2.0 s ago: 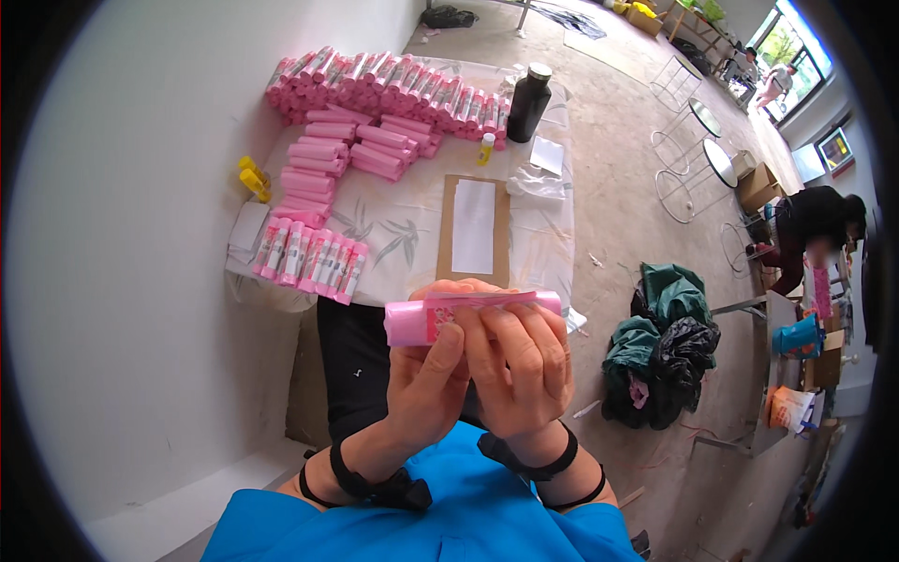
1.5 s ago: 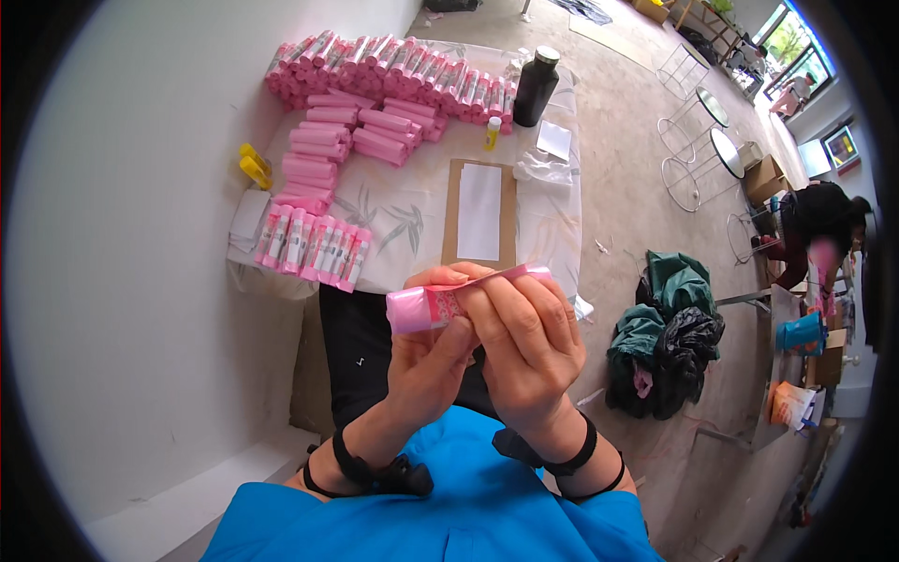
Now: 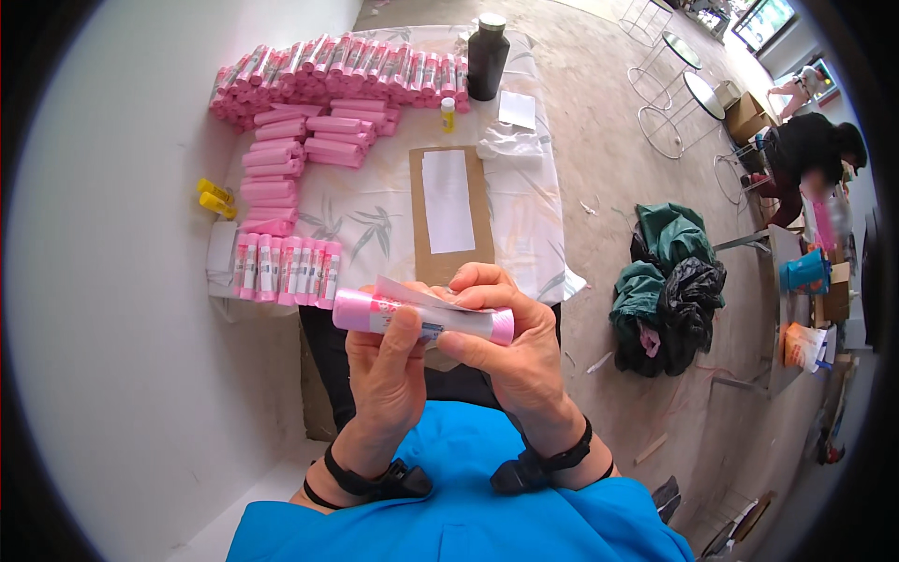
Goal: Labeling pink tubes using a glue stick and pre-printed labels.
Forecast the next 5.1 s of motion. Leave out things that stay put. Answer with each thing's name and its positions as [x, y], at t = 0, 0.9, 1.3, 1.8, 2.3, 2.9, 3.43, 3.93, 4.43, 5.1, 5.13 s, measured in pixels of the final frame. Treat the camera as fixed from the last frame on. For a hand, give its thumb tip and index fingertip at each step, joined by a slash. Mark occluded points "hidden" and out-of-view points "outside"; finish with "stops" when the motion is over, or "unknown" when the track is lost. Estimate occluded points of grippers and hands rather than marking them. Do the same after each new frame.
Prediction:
pink tube roll: [424, 319] [440, 321] [435, 318] [423, 345] [418, 422] [411, 432] [416, 276] [451, 262] [422, 268] [391, 329] [387, 334]
left hand: [401, 315]/[412, 292] [445, 333]/[422, 305] [435, 305]/[416, 294] [426, 362]/[389, 325] [433, 444]/[386, 411] [442, 465]/[390, 430] [362, 283]/[420, 242] [416, 243]/[462, 234] [381, 242]/[441, 265] [357, 329]/[400, 342] [358, 329]/[401, 346]
right hand: [443, 347]/[453, 304] [457, 339]/[472, 309] [453, 326]/[467, 298] [453, 340]/[464, 317] [456, 431]/[462, 389] [456, 431]/[460, 399] [440, 298]/[452, 279] [457, 312]/[458, 305] [412, 364]/[433, 308] [492, 419]/[499, 402] [495, 421]/[502, 405]

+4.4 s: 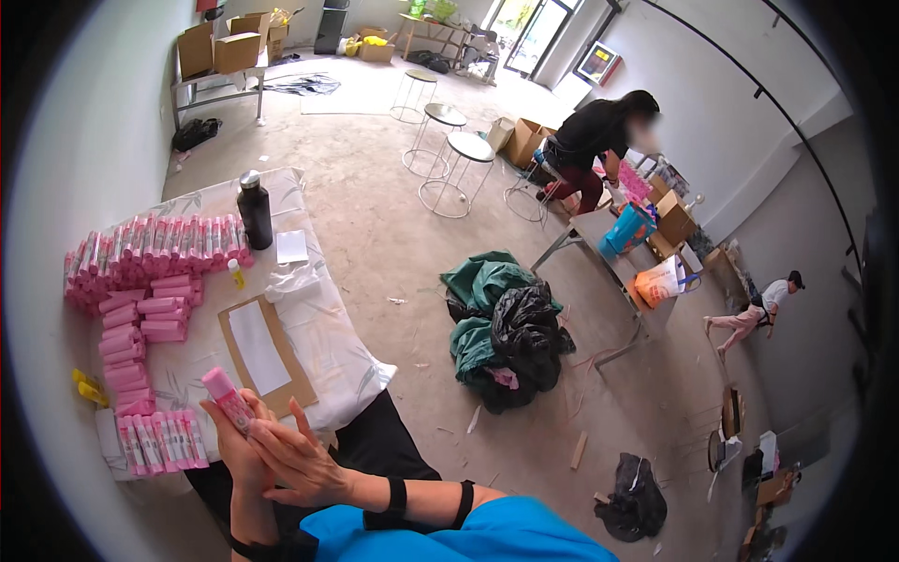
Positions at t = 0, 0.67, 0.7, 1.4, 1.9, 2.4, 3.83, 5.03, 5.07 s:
pink tube roll: [236, 407] [241, 448] [240, 452] [245, 450] [243, 454] [264, 456] [238, 466] [192, 434] [192, 434]
pink tube roll: [159, 305] [159, 305] [159, 305] [159, 305] [159, 305] [159, 305] [159, 305] [155, 330] [161, 334]
left hand: [203, 397]/[248, 401] [210, 463]/[247, 467] [210, 462]/[249, 470] [216, 455]/[251, 465] [212, 454]/[243, 467] [234, 451]/[260, 471] [212, 478]/[214, 460] [194, 432]/[182, 416] [192, 426]/[179, 409]
right hand: [262, 480]/[252, 433] [338, 498]/[333, 484] [339, 499]/[336, 485] [304, 466]/[287, 462] [256, 467]/[229, 409] [254, 470]/[246, 450] [231, 458]/[227, 440] [188, 343]/[184, 326] [193, 351]/[190, 334]

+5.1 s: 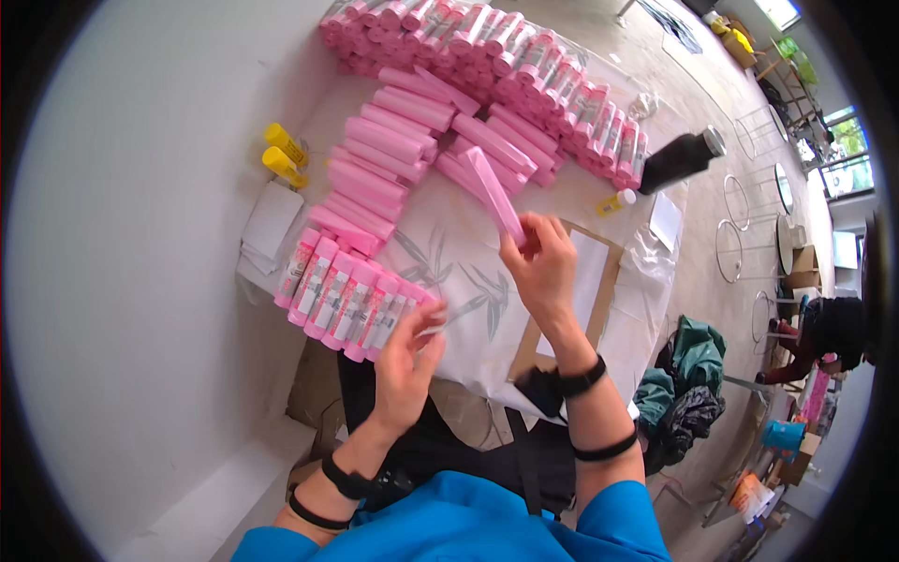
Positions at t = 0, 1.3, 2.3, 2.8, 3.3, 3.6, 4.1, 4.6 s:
pink tube roll: [496, 197] [589, 414] [590, 347] [589, 336] [599, 341] [597, 347] stops
left hand: [447, 344]/[441, 305] [526, 408]/[533, 366] [545, 330]/[531, 323] [551, 321]/[525, 311] [544, 334]/[561, 327] [548, 332]/[557, 329] [546, 331]/[556, 328] [548, 342]/[562, 333]
right hand: [510, 241]/[523, 219] [575, 429]/[555, 414] [577, 349]/[576, 342] [581, 336]/[583, 330] [574, 362]/[569, 355] [571, 355]/[552, 346] [565, 358]/[548, 349] [577, 347]/[564, 339]

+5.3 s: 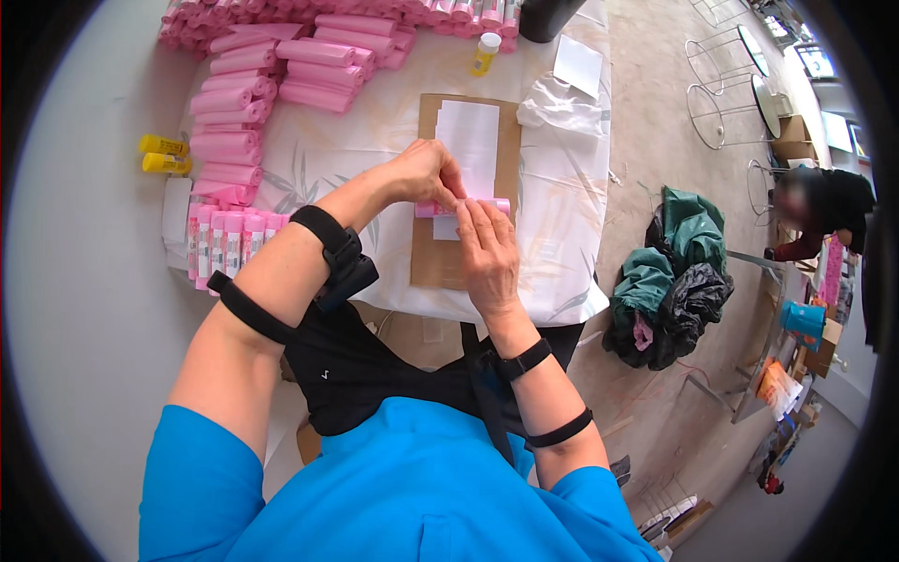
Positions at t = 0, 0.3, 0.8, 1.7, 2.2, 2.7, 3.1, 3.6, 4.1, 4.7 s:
pink tube roll: [462, 208] [459, 202] [462, 189] [661, 264] [456, 496] [476, 542] [463, 543] [457, 526] [448, 501] [438, 506]
printed paper label: [469, 159] [468, 162] [461, 187] [632, 258] [468, 491] [490, 539] [477, 541] [466, 534] [453, 507] [448, 516]
left hand: [453, 206]/[455, 194] [449, 192]/[455, 174] [460, 249]/[460, 219] [493, 303]/[504, 261] [437, 498]/[443, 436] [428, 551]/[468, 517] [427, 561]/[441, 541] outside/[443, 524] [419, 529]/[442, 478] [404, 540]/[424, 483]
right hand: [465, 233]/[464, 204] [466, 220]/[465, 193] [475, 199]/[471, 181] [627, 280]/[663, 273] [490, 516]/[493, 516] [475, 547]/[474, 546] [474, 526]/[477, 537] [465, 502]/[463, 507] [465, 497]/[451, 495] [446, 508]/[432, 512]

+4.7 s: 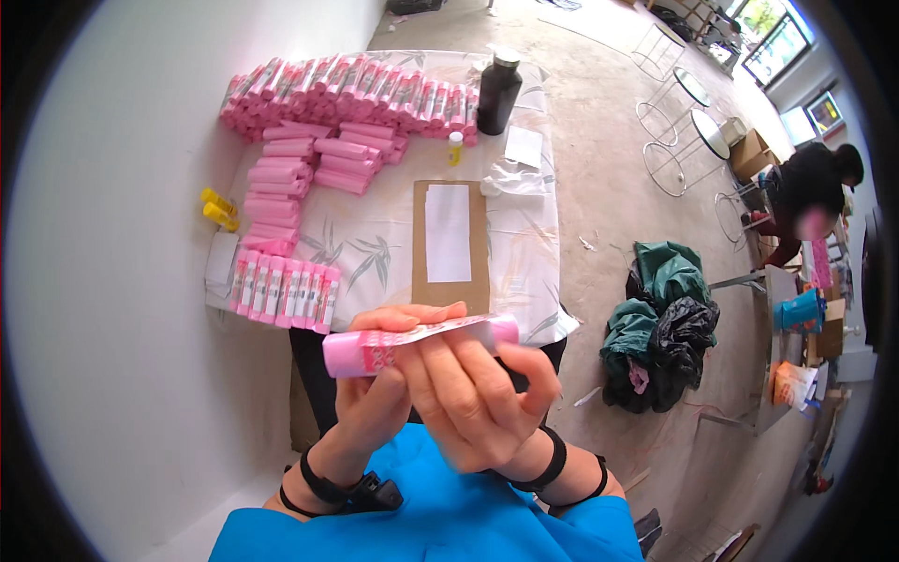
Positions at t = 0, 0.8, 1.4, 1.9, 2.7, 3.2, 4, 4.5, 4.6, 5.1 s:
pink tube roll: [420, 344] [410, 344] [388, 331] [379, 319] [389, 345] [403, 342] [414, 360] [400, 362] [393, 369] [419, 288]
printed paper label: [424, 334] [416, 338] [393, 323] [385, 310] [397, 348] [407, 344] [421, 362] [412, 364] [408, 373] [422, 289]
left hand: [395, 378]/[410, 320] [397, 381]/[414, 323] [396, 353]/[390, 313] [391, 329]/[380, 304] [377, 350]/[375, 325] [379, 345]/[389, 324] [411, 378]/[399, 335] [404, 351]/[380, 345] [402, 350]/[376, 346] [383, 271]/[410, 250]
right hand: [428, 369]/[416, 343] [439, 368]/[417, 345] [414, 345]/[399, 321] [396, 319]/[402, 301] [441, 369]/[436, 313] [440, 375]/[445, 332] [442, 381]/[462, 348] [431, 384]/[449, 355] [425, 391]/[446, 360] [429, 317]/[450, 302]

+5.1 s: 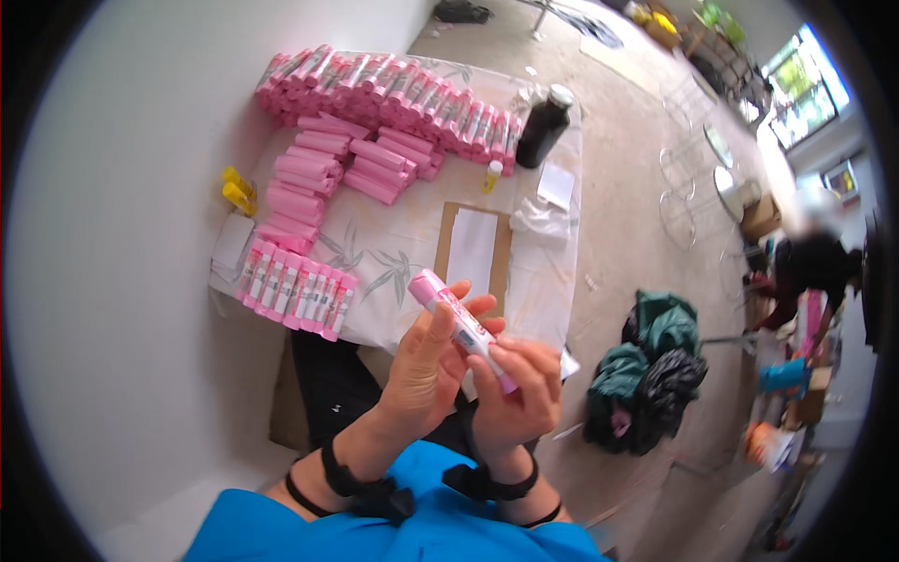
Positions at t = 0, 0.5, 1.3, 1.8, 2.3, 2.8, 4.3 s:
pink tube roll: [464, 330] [484, 337] [460, 350] [402, 348] [381, 345] [371, 337] [373, 341]
printed paper label: [466, 332] [489, 346] [461, 357] [403, 360] [384, 356] [373, 348] [374, 350]
left hand: [434, 309]/[457, 289] [457, 313]/[513, 318] [425, 316]/[490, 353] [380, 343]/[419, 358] [363, 339]/[399, 358] [353, 332]/[388, 352] [352, 331]/[398, 331]
right hand: [467, 358]/[493, 350] [473, 395]/[488, 392] [480, 444]/[486, 428] [427, 429]/[430, 421] [398, 421]/[398, 415] [384, 416]/[384, 408] [379, 413]/[380, 407]

